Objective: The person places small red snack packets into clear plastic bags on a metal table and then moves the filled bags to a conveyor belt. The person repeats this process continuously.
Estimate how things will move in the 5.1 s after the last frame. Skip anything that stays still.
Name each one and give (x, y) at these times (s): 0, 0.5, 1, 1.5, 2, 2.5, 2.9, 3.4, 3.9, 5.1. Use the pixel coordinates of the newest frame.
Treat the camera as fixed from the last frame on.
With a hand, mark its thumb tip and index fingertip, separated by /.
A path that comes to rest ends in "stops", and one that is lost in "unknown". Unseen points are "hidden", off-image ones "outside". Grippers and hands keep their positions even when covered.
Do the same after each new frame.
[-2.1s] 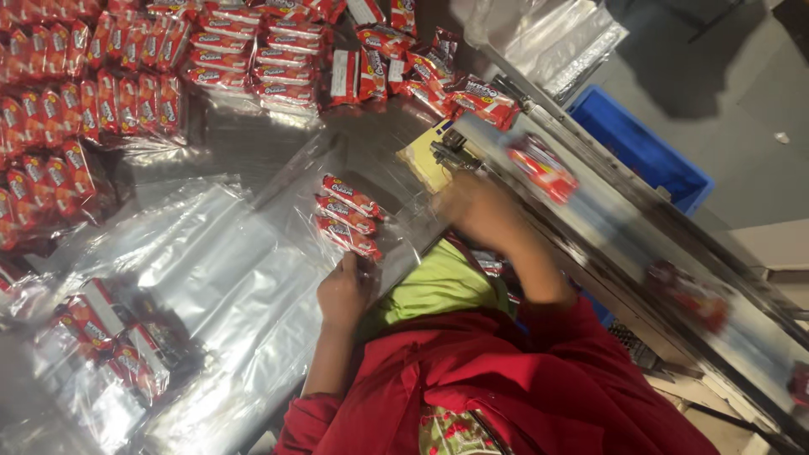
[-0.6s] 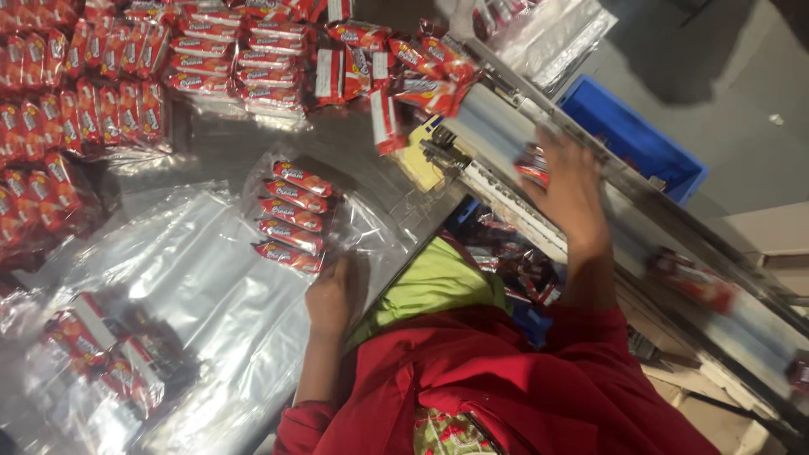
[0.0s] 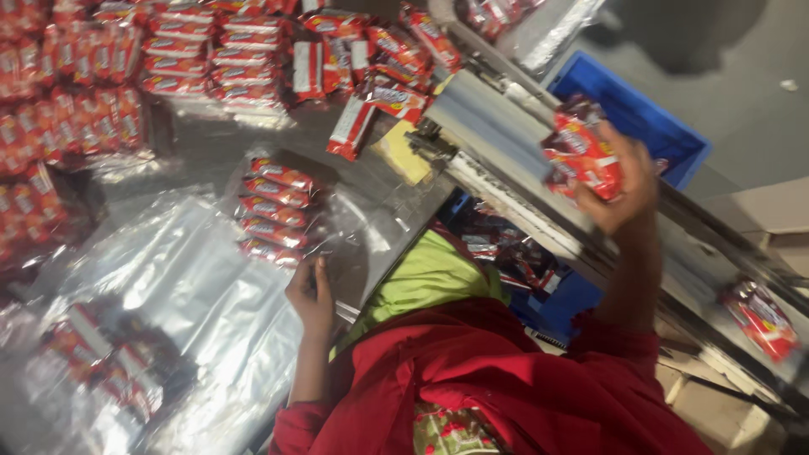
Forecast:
clear plastic bag: (288, 212) (300, 207) (321, 207) (309, 203) (313, 209) (290, 191) (255, 98) (241, 96) stops
clear plastic bag: hidden hidden hidden hidden hidden hidden hidden (305, 221) (296, 207) (324, 227)
bunch of red snack packets: (582, 154) (372, 253) (349, 222) (344, 219) (347, 229) hidden hidden hidden hidden hidden
bunch of red snack packets: hidden hidden hidden (546, 152) (379, 295) (306, 235) hidden hidden hidden hidden
bunch of red snack packets: hidden hidden hidden hidden hidden hidden hidden (460, 121) (542, 109) (323, 226)
left hand: (322, 262)/(326, 260) (327, 252)/(335, 249) (360, 264)/(335, 245) (358, 264)/(329, 256) (325, 262)/(326, 265) (341, 292)/(327, 277) (349, 300)/(344, 286) (347, 280)/(341, 278) (336, 275)/(336, 250) (355, 266)/(332, 266)
right hand: (561, 187)/(590, 127) (385, 266)/(377, 231) (394, 266)/(388, 243) (541, 184)/(558, 132) (414, 303)/(400, 280) (325, 242)/(332, 203) (276, 134)/(268, 121) (478, 131)/(476, 89) (526, 147)/(556, 83) (366, 278)/(366, 238)

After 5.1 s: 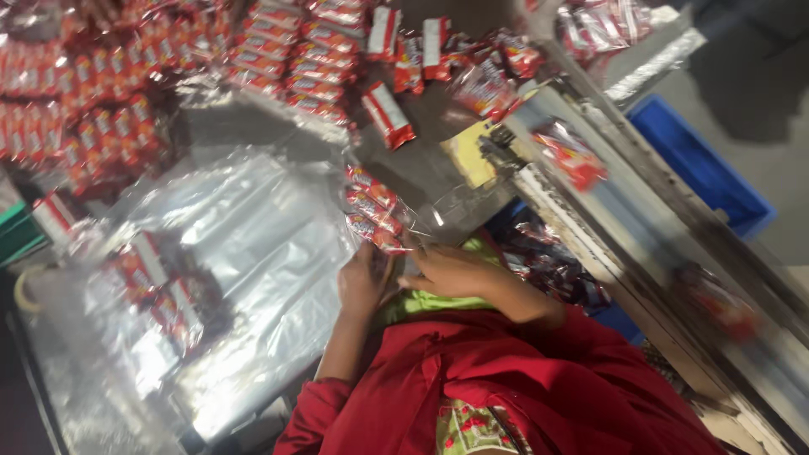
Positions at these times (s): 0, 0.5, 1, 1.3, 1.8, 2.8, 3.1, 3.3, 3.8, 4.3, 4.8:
clear plastic bag: (377, 212) (369, 212) (372, 210) (354, 213) (332, 194) (285, 203) (309, 216) (302, 214) (373, 194) (378, 189) (365, 200)
bunch of red snack packets: hidden (505, 107) (377, 232) hidden hidden hidden hidden hidden hidden hidden hidden
bunch of red snack packets: hidden hidden hidden hidden (602, 163) (344, 202) (386, 219) (366, 219) (407, 220) (411, 222) (413, 215)
bunch of red snack packets: hidden hidden hidden hidden hidden hidden hidden hidden hidden (604, 174) (425, 274)
left hand: (399, 256)/(377, 251) (394, 256)/(375, 260) (395, 275)/(390, 268) (392, 263)/(390, 254) (355, 260)/(363, 231) (363, 240)/(361, 230) (349, 241)/(351, 233) (406, 254)/(404, 245) (405, 265)/(383, 250) (406, 264)/(389, 251) (387, 248)/(385, 251)
right hand: (408, 268)/(413, 230) (504, 125)/(510, 73) (390, 252)/(386, 230) (422, 252)/(408, 236) (582, 185)/(605, 143) (367, 244)/(359, 193) (376, 228)/(384, 201) (368, 227)/(379, 182) (448, 285)/(450, 263) (596, 199)/(625, 154) (446, 277)/(438, 260)

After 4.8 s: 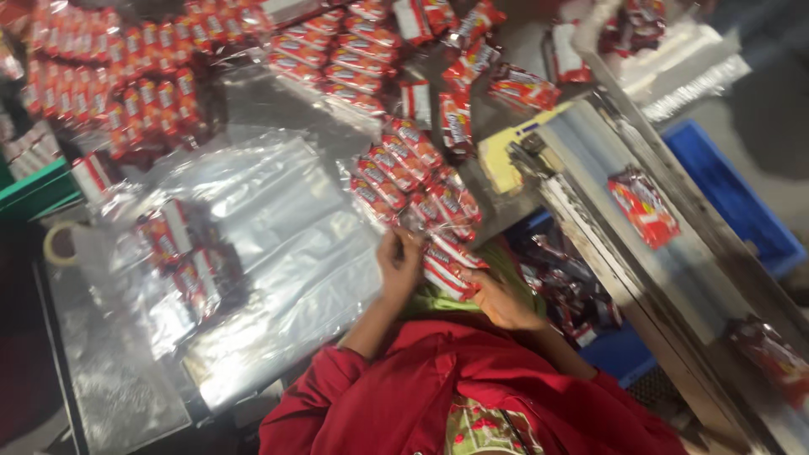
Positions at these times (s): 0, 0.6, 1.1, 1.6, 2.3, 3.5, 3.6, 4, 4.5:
clear plastic bag: (411, 183) (358, 107) (354, 68) stops
clear plastic bag: hidden hidden (407, 198) (383, 191) (385, 195) (396, 200) (396, 199) (382, 203) (407, 199)
bunch of red snack packets: hidden hidden hidden (621, 176) (632, 153) (393, 199) (393, 199) (382, 203) hidden
bunch of red snack packets: hidden hidden hidden hidden hidden hidden hidden (538, 127) (385, 206)
left hand: (418, 237)/(416, 239) (413, 277)/(405, 263) (400, 277)/(402, 258) (386, 235)/(384, 231) (410, 251)/(414, 234) (409, 258)/(395, 248) (407, 261)/(394, 250) (399, 255)/(387, 251) (431, 281)/(427, 278)
right hand: (474, 272)/(467, 254) (390, 153)/(404, 116) (445, 250)/(430, 229) (611, 197)/(634, 150) (610, 204)/(671, 140) (480, 234)/(477, 238) (539, 142)/(575, 94) (545, 166)/(558, 109) (391, 250)/(394, 223)

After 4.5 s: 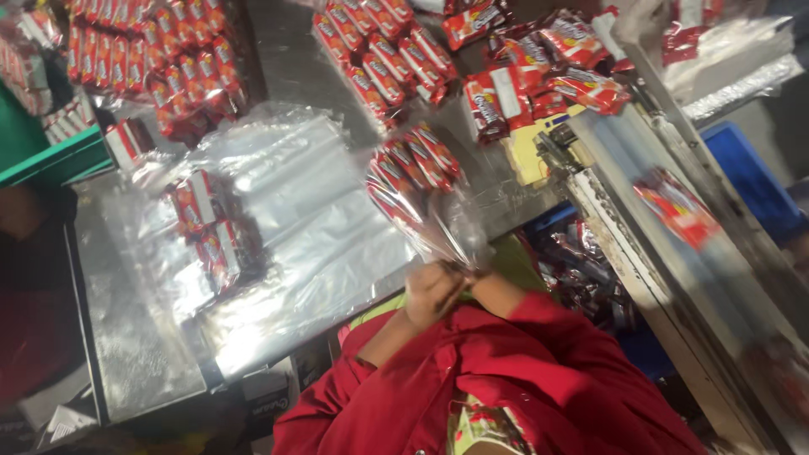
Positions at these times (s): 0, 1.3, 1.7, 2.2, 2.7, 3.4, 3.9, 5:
clear plastic bag: (423, 190) (402, 182) (414, 175) (414, 177) (406, 188) (395, 181) (364, 128) (336, 80)
bunch of red snack packets: hidden (516, 260) (444, 198) (444, 201) (442, 210) hidden hidden hidden
bunch of red snack packets: hidden hidden hidden (576, 107) (463, 279) (420, 222) hidden hidden
left hand: (444, 272)/(440, 269) (408, 228)/(397, 217) (453, 252)/(437, 238) (440, 247)/(422, 233) (413, 237)/(409, 243) (431, 261)/(430, 254) (396, 279)/(397, 266) (393, 243)/(394, 239)
right hand: (405, 240)/(409, 213) (554, 291)/(529, 231) (440, 231)/(465, 187) (576, 143)/(603, 95) (499, 284)/(487, 250) (437, 244)/(435, 228) (388, 179)/(367, 157) (615, 145)/(632, 99)

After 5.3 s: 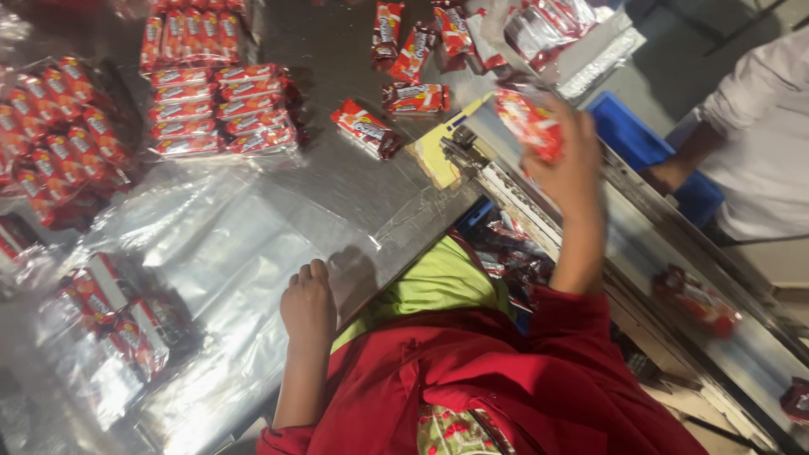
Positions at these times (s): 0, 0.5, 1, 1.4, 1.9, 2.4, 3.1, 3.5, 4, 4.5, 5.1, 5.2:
clear plastic bag: (316, 227) (305, 263) (293, 269) (337, 228) (337, 225) (313, 247) (312, 217) (314, 220) (322, 215) (307, 222) (320, 218) (315, 220)
bunch of red snack packets: (528, 119) (349, 261) (342, 243) (345, 223) (345, 223) (338, 219) hidden hidden hidden hidden hidden hidden
bunch of red snack packets: hidden hidden hidden hidden (527, 141) (377, 265) hidden hidden hidden hidden hidden hidden
bunch of red snack packets: hidden hidden hidden hidden hidden hidden (507, 140) (567, 168) (426, 295) (353, 221) stops
bunch of red snack packets: hidden hidden hidden hidden hidden hidden hidden hidden hidden hidden (488, 139) (514, 144)
left hand: (320, 287)/(320, 276) (303, 248)/(310, 246) (303, 301)/(301, 292) (367, 271)/(346, 266) (366, 278)/(347, 270) (344, 288)/(343, 300) (360, 264)/(351, 262) (351, 264)/(345, 264) (318, 257)/(324, 263) (386, 278)/(356, 267) (373, 263)/(353, 259) (370, 267)/(352, 261)
right hand: (525, 147)/(545, 93) (368, 291)/(343, 249) (354, 258)/(359, 235) (398, 278)/(396, 257) (527, 164)/(537, 108) (392, 269)/(384, 260) (505, 161)/(518, 114) (554, 195)/(582, 135) (461, 328)/(413, 264) (358, 242)/(362, 212) (495, 153)/(507, 111) (507, 160)/(520, 119)

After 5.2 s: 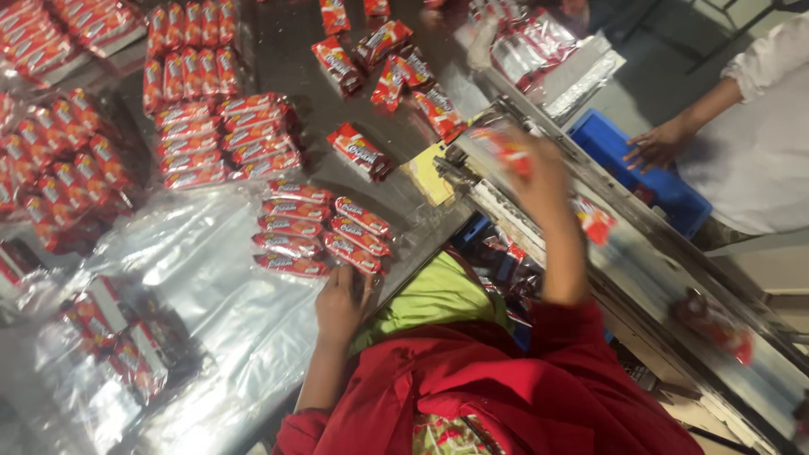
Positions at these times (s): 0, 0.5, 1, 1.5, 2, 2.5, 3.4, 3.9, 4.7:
clear plastic bag: (319, 230) (298, 245) (236, 267) (169, 168) (187, 132) stops
clear plastic bag: hidden hidden hidden hidden (299, 266) (311, 223) (331, 228) (328, 247) (335, 238)
bunch of red snack packets: (506, 152) (383, 311) (323, 272) hidden hidden hidden hidden hidden hidden
bunch of red snack packets: hidden hidden hidden hidden hidden (550, 159) (377, 258) (355, 248) (344, 238)
left hand: (372, 277)/(353, 272) (339, 274)/(339, 278) (311, 318)/(299, 301) (320, 328)/(308, 326) (313, 336)/(307, 317) (331, 292)/(326, 279) (354, 265)/(359, 253) (311, 308)/(305, 297) (368, 282)/(350, 286)
right hand: (499, 167)/(509, 127) (403, 317)/(387, 299) (333, 296)/(341, 242) (250, 177)/(233, 136) (439, 243)/(428, 219) (539, 182)/(554, 142) (396, 292)/(391, 242) (360, 259)/(362, 237) (536, 187)/(548, 138)

